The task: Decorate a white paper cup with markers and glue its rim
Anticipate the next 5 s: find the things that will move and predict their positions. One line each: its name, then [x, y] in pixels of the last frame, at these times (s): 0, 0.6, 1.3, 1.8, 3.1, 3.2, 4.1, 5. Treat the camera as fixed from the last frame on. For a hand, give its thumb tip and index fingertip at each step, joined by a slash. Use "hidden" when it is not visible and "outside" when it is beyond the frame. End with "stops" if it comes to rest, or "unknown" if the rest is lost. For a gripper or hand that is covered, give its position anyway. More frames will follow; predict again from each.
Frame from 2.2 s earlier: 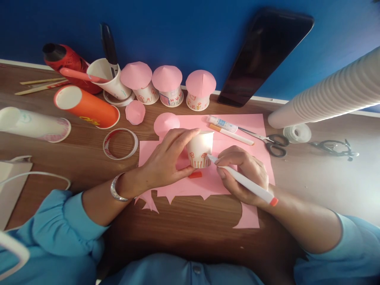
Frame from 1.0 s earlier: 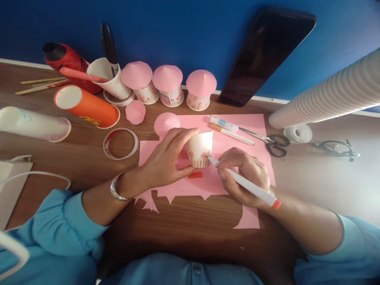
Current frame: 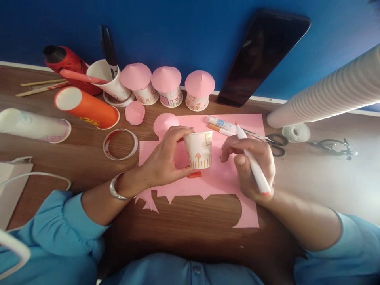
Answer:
white marker with red-orange end: [252, 161] [228, 152] [234, 156] [250, 173] [243, 176] stops
left hand: [199, 171]/[195, 132] [201, 171]/[196, 132] [199, 169]/[200, 129] [189, 165]/[200, 132] [192, 166]/[201, 133] stops
right hand: [236, 158]/[228, 149] [210, 165]/[210, 145] [207, 170]/[218, 134] [224, 167]/[228, 168] [218, 169]/[218, 170] stops

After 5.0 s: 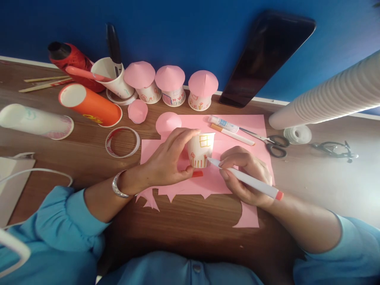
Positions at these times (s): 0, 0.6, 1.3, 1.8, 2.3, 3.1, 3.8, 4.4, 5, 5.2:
white marker with red-orange end: [245, 177] [242, 177] [244, 176] [244, 175] [246, 176] [246, 176] [245, 178] [257, 159] [233, 148] [227, 151]
left hand: [194, 166]/[205, 133] [194, 166]/[205, 132] [193, 164]/[205, 133] [193, 164]/[205, 133] [190, 164]/[204, 133] [190, 164]/[201, 135] [191, 164]/[201, 134] [192, 164]/[200, 133] [197, 170]/[198, 129] [203, 177]/[206, 133]
right hand: [220, 169]/[221, 172] [218, 169]/[219, 171] [219, 169]/[220, 170] [220, 167]/[220, 168] [220, 168]/[222, 168] [220, 167]/[222, 169] [221, 168]/[222, 172] [242, 158]/[232, 147] [208, 164]/[214, 142] [206, 166]/[209, 144]

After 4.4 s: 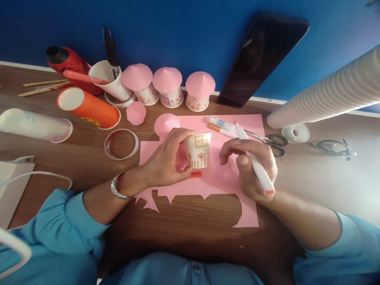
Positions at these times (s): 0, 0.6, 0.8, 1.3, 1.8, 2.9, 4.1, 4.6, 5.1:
white marker with red-orange end: [254, 159] [230, 148] [225, 151] [262, 161] [244, 180] [239, 179] stops
left hand: [190, 165]/[198, 134] [196, 171]/[196, 130] [202, 178]/[203, 134] [200, 172]/[197, 135] [200, 172]/[199, 136] [198, 169]/[201, 133] stops
right hand: [239, 158]/[229, 148] [206, 165]/[212, 143] [205, 166]/[207, 145] [241, 155]/[233, 134] [220, 174]/[226, 175] [217, 171]/[221, 175] [218, 173]/[221, 177] [216, 173]/[219, 178] [218, 171]/[222, 176]

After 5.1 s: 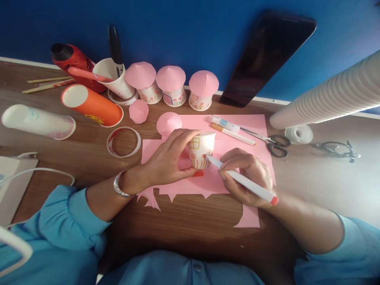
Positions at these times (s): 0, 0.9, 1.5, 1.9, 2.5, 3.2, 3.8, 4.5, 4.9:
white marker with red-orange end: [243, 179] [244, 179] [244, 181] [245, 181] [243, 183] [246, 181] [244, 181] [243, 188] [242, 186]

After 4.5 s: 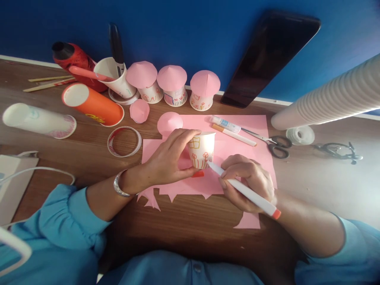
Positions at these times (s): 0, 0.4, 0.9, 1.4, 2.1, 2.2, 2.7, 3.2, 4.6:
white marker with red-orange end: [244, 189] [243, 187] [242, 187] [240, 185] [246, 182] [256, 174] [255, 145] [238, 151] [256, 144]
left hand: [203, 172]/[204, 133] [202, 171]/[203, 133] [201, 170]/[203, 133] [201, 171]/[203, 133] [201, 170]/[204, 133] [202, 170]/[204, 133] [198, 165]/[202, 133] [197, 170]/[197, 130] [198, 167]/[195, 125]
right hand: [221, 176]/[225, 182] [222, 174]/[225, 180] [221, 174]/[223, 180] [219, 173]/[221, 180] [223, 173]/[226, 175] [231, 169]/[235, 167] [233, 147]/[239, 138] [216, 163]/[223, 147] [227, 149]/[242, 132]

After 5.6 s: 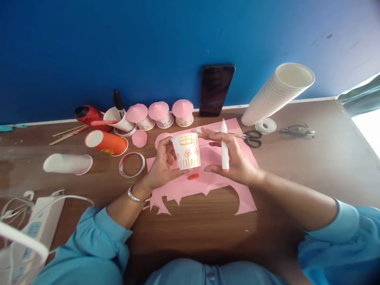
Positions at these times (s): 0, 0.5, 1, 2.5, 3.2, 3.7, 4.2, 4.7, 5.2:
white marker with red-orange end: [224, 146] [211, 150] [231, 144] [228, 152] [224, 153] [224, 153] [225, 153] [224, 153] [226, 150]
left hand: [191, 174]/[177, 140] [196, 174]/[184, 140] [194, 173]/[183, 143] [187, 166]/[184, 142] [191, 169]/[184, 143] [191, 168]/[184, 144] [190, 168]/[184, 144] [190, 168]/[184, 144] [190, 166]/[186, 142]
right hand: [203, 172]/[208, 140] [197, 166]/[196, 145] [220, 147]/[214, 134] [213, 151]/[218, 158] [209, 153]/[214, 159] [209, 154]/[214, 158] [209, 153]/[213, 158] [209, 153]/[213, 158] [212, 150]/[217, 156]

